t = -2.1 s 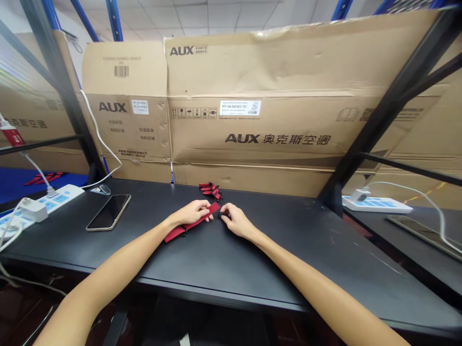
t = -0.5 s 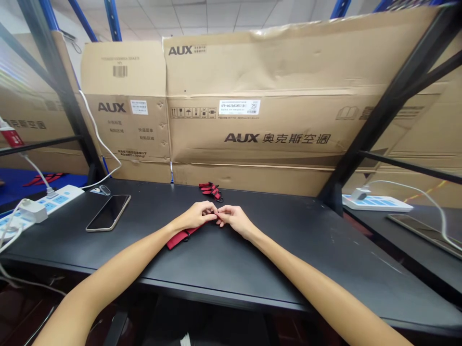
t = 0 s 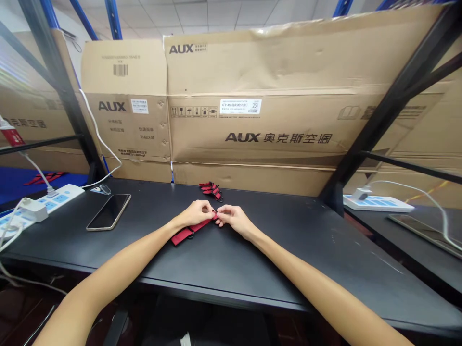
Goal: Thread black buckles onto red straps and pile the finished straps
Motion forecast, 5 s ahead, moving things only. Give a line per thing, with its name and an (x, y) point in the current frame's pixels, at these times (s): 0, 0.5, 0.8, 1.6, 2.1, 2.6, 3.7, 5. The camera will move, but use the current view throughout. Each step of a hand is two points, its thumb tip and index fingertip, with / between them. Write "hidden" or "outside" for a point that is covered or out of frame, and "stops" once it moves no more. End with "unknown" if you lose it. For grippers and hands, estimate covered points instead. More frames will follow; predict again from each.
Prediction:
red strap: (193, 229) (194, 230) (194, 231) (215, 216) (219, 216) (219, 218) (210, 209) (215, 211)
left hand: (215, 215)/(212, 214) (217, 217)/(214, 210) (219, 213)/(218, 212) (218, 221)/(220, 214) (215, 223)/(216, 215) (213, 220)/(213, 210) (210, 204)/(207, 209) (215, 208)/(212, 213)
right hand: (218, 214)/(217, 213) (219, 214)/(215, 214) (219, 213)/(217, 217) (221, 210)/(223, 217) (228, 213)/(230, 217) (215, 222)/(215, 218) (219, 216)/(219, 208) (217, 216)/(217, 207)

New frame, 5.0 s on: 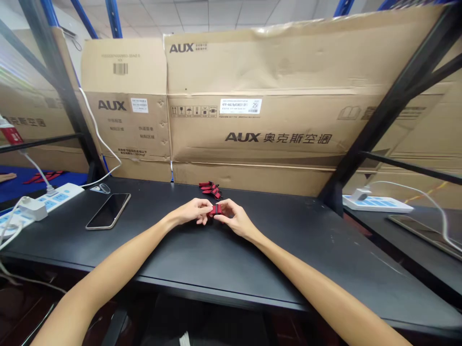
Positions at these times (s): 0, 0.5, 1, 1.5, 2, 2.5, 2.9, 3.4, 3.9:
red strap: (214, 210) (215, 212) (220, 213) (219, 214) (220, 215) (221, 216) (221, 218) (221, 214) (216, 211)

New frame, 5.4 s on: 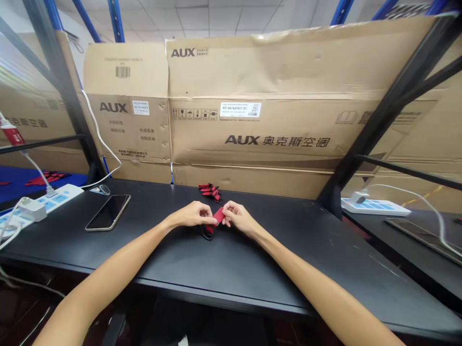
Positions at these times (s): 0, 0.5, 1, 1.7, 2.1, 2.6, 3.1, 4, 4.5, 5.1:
red strap: (214, 221) (211, 198) (211, 198) (211, 198) (211, 198) (211, 198) (211, 198) (210, 201) (214, 217) (218, 212)
black buckle: (206, 235) (215, 205) (215, 205) (215, 205) (215, 205) (215, 205) (215, 205) (216, 205) hidden hidden
left hand: (216, 222)/(211, 221) (210, 207)/(208, 203) (209, 221)/(206, 201) (212, 227)/(212, 204) unknown
right hand: (222, 209)/(225, 212) (223, 211)/(225, 206) (222, 220)/(227, 204) (220, 223)/(224, 205) (219, 224)/(224, 206) unknown

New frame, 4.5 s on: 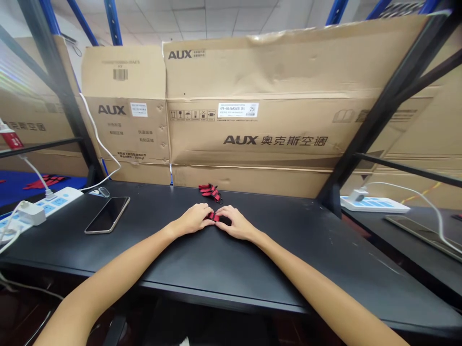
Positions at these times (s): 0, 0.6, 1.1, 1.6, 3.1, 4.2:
red strap: (213, 217) (216, 213) (221, 211) (217, 211) (215, 220) (174, 211)
left hand: (214, 222)/(213, 215) (219, 221)/(216, 213) (216, 219)/(214, 210) (206, 211)/(204, 206) (211, 223)/(213, 219) (183, 206)/(179, 201)
right hand: (218, 222)/(216, 219) (219, 215)/(220, 214) (233, 212)/(230, 208) (236, 212)/(234, 211) (216, 222)/(217, 218) (235, 212)/(234, 209)

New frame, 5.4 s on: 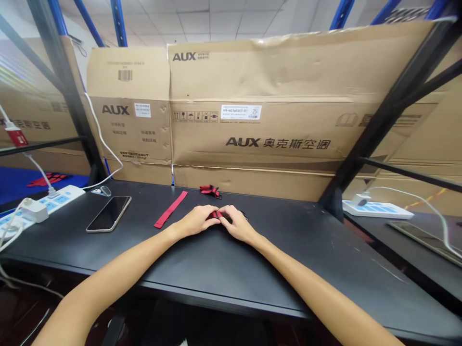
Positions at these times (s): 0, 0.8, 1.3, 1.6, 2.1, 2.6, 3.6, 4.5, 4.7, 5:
red strap: (217, 214) (222, 214) (221, 206) (218, 197) (220, 224) (218, 220) (216, 223) (207, 217) (205, 223) (184, 204)
left hand: (219, 221)/(221, 211) (218, 221)/(219, 213) (212, 207)/(211, 201) (208, 200)/(207, 193) (212, 231)/(218, 216) (210, 224)/(209, 227) (212, 221)/(206, 228) (205, 216)/(200, 220) (211, 220)/(207, 224) (192, 201)/(184, 207)
right hand: (221, 216)/(219, 215) (228, 217)/(227, 214) (230, 212)/(231, 212) (229, 210)/(231, 213) (229, 224)/(216, 216) (214, 228)/(213, 212) (212, 229)/(212, 219) (219, 222)/(219, 213) (217, 224)/(216, 214) (227, 215)/(226, 209)

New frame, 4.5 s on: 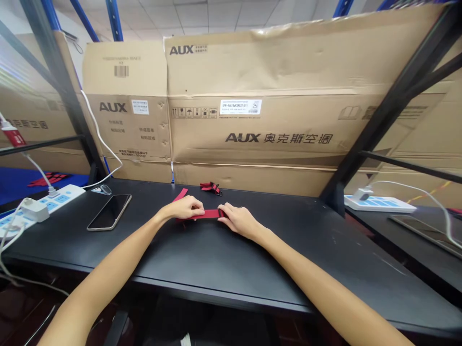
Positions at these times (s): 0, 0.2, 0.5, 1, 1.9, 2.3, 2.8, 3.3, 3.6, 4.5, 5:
red strap: (206, 214) (204, 220) (184, 202) (174, 205) (170, 205) stops
red strap: (209, 187) (209, 187) (209, 187) (209, 187) (212, 188) (215, 197) (214, 210) (218, 212) (217, 212) (220, 214) (222, 210)
left hand: (205, 213)/(200, 218) (211, 217)/(207, 221) (191, 198)/(184, 204) (184, 202)/(178, 196) (215, 198)/(210, 186) (215, 207)/(212, 199) (214, 218)/(210, 212) (220, 219)/(219, 213) (221, 221)/(217, 215) (219, 224)/(214, 218) (214, 217)/(211, 212)
right hand: (219, 218)/(219, 209) (218, 221)/(216, 211) (227, 212)/(226, 206) (229, 211)/(228, 208) (231, 209)/(231, 208) (231, 209)/(231, 208) (222, 216)/(218, 210) (222, 217)/(221, 214) (222, 213)/(222, 212) (224, 217)/(227, 212) (233, 213)/(230, 210)

